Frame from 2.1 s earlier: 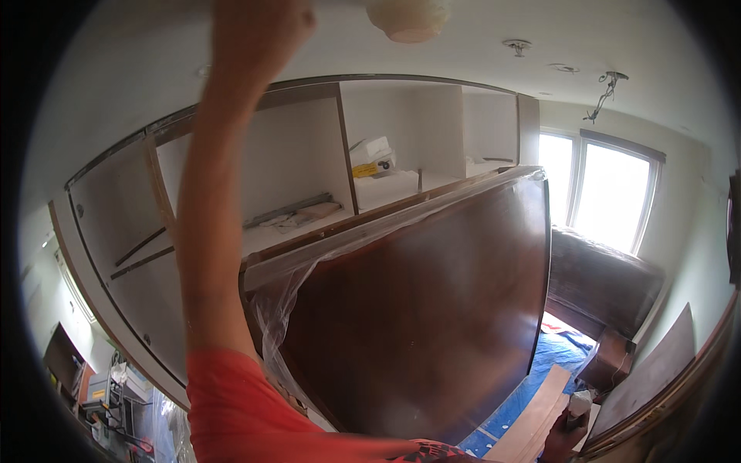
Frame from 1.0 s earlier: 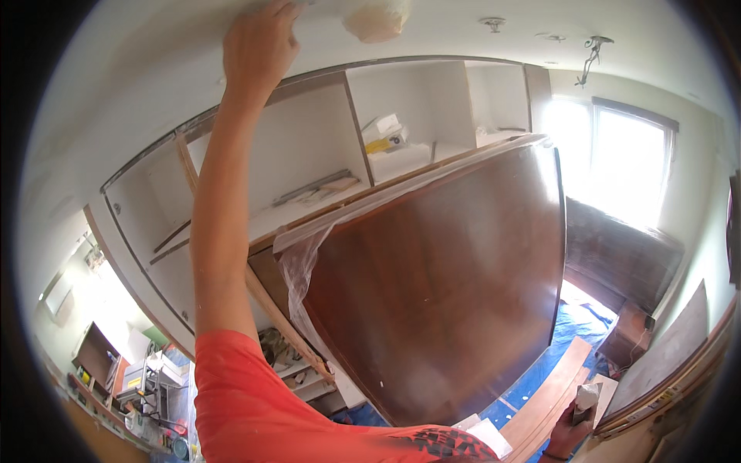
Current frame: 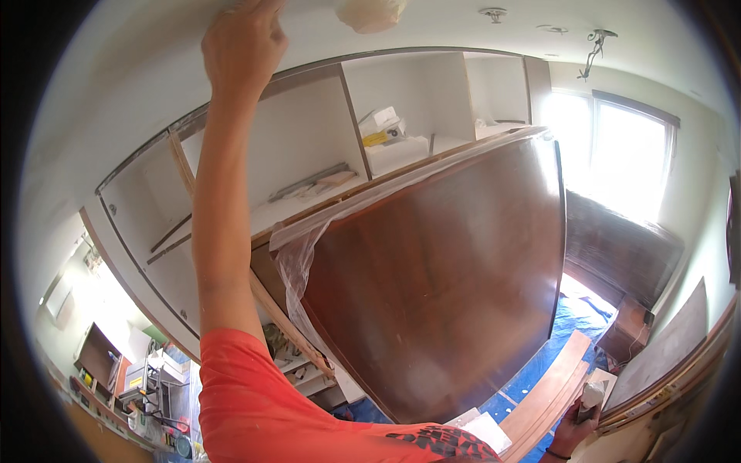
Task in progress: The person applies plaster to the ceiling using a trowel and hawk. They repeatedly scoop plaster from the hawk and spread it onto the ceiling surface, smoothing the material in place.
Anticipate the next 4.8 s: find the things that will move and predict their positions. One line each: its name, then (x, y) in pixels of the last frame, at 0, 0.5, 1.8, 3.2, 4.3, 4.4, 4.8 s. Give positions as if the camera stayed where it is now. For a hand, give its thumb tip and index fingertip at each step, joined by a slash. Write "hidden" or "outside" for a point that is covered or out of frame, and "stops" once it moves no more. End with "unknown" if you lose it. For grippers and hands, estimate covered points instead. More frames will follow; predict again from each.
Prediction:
flat metal plaster scraper: outside (299, 5) outside hidden (549, 398) (550, 409) (545, 417)
metal plate holding plaster (hawk): (591, 399) (597, 403) (598, 430) (600, 456) (593, 423) (586, 422) (581, 423)
left hand: (270, 10)/outside (292, 10)/outside (282, 1)/outside unknown
right hand: (585, 403)/(597, 392) (602, 406)/(601, 397) (597, 430)/(606, 417) (595, 461)/(609, 453) (611, 433)/(607, 415) (607, 430)/(602, 413) (599, 431)/(596, 418)

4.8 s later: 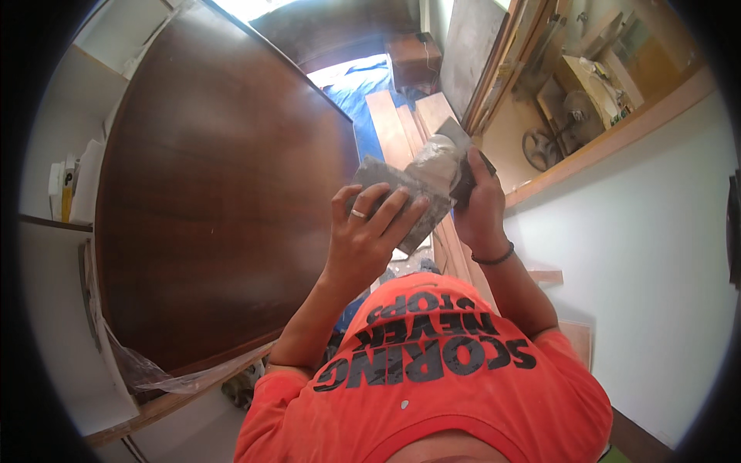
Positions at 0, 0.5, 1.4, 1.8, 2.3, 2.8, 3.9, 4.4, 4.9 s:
flat metal plaster scraper: (403, 203) hidden (506, 131) (460, 202) (417, 190) (439, 178) (446, 177) hidden outside
metal plate holding plaster (hawk): (449, 164) (532, 172) (519, 193) (483, 197) (502, 171) (474, 204) (529, 175) (554, 204) (559, 244)
right hand: (478, 155)/(459, 147) (558, 175)/(544, 160) (551, 199)/(536, 172) (509, 183)/(486, 167) (545, 175)/(522, 157) (511, 190)/(473, 185) (556, 186)/(545, 159) (580, 210)/(569, 192) (581, 246)/(572, 234)

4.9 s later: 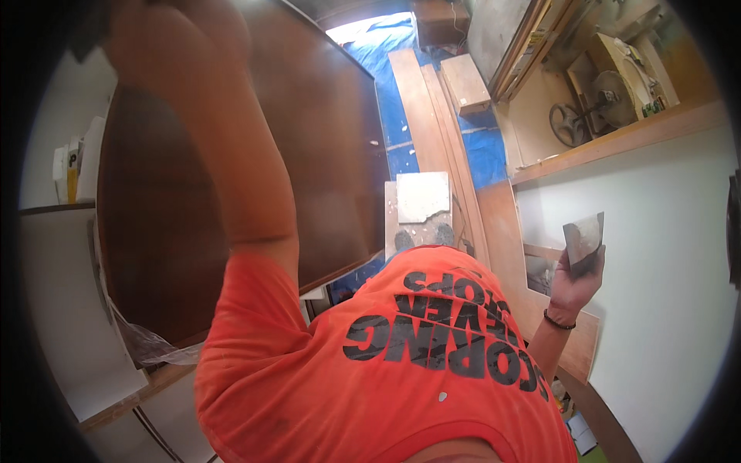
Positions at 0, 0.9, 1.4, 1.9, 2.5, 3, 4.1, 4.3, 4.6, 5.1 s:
flat metal plaster scraper: hidden (434, 174) (444, 190) (341, 171) (347, 226) (329, 228) (292, 415) (327, 435) (394, 416) (374, 310)
metal plate holding plaster (hawk): (584, 242) (481, 235) (498, 198) (532, 170) (512, 165) (483, 161) (588, 156) (585, 154) (583, 151) (468, 188)
right hand: (606, 250)/(599, 235) (518, 202)/(492, 199) (524, 182)/(493, 171) (559, 165)/(540, 151) (527, 154)/(514, 152) (492, 150)/(479, 150) (596, 160)/(593, 146) (589, 166)/(591, 148) (569, 152)/(568, 138) (473, 193)/(465, 179)

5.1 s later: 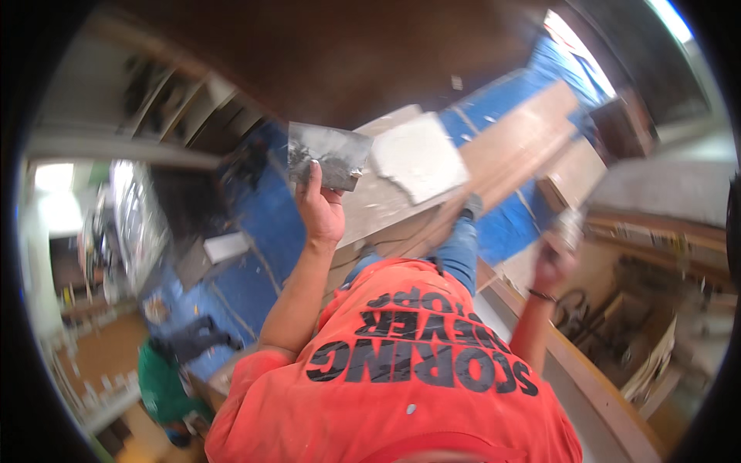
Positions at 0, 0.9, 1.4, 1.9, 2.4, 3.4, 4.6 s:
flat metal plaster scraper: (328, 156) (649, 155) (672, 133) (649, 92) (592, 1) (504, 88) (462, 95)
metal plate holding plaster (hawk): (567, 229) (676, 134) (694, 123) (677, 94) (612, 41) (588, 8) (575, 42)
left hand: (311, 168)/(315, 156) (643, 132)/(648, 136) (665, 118)/(670, 121) (645, 84)/(648, 84) (591, 4)/outside (498, 86)/(492, 87) (458, 98)/(453, 95)
right hand: (565, 240)/(575, 221) (690, 136)/(683, 129) (707, 129)/(697, 118) (683, 103)/(678, 89) (623, 42)/(612, 37) (591, 1)/outside (572, 38)/(567, 39)

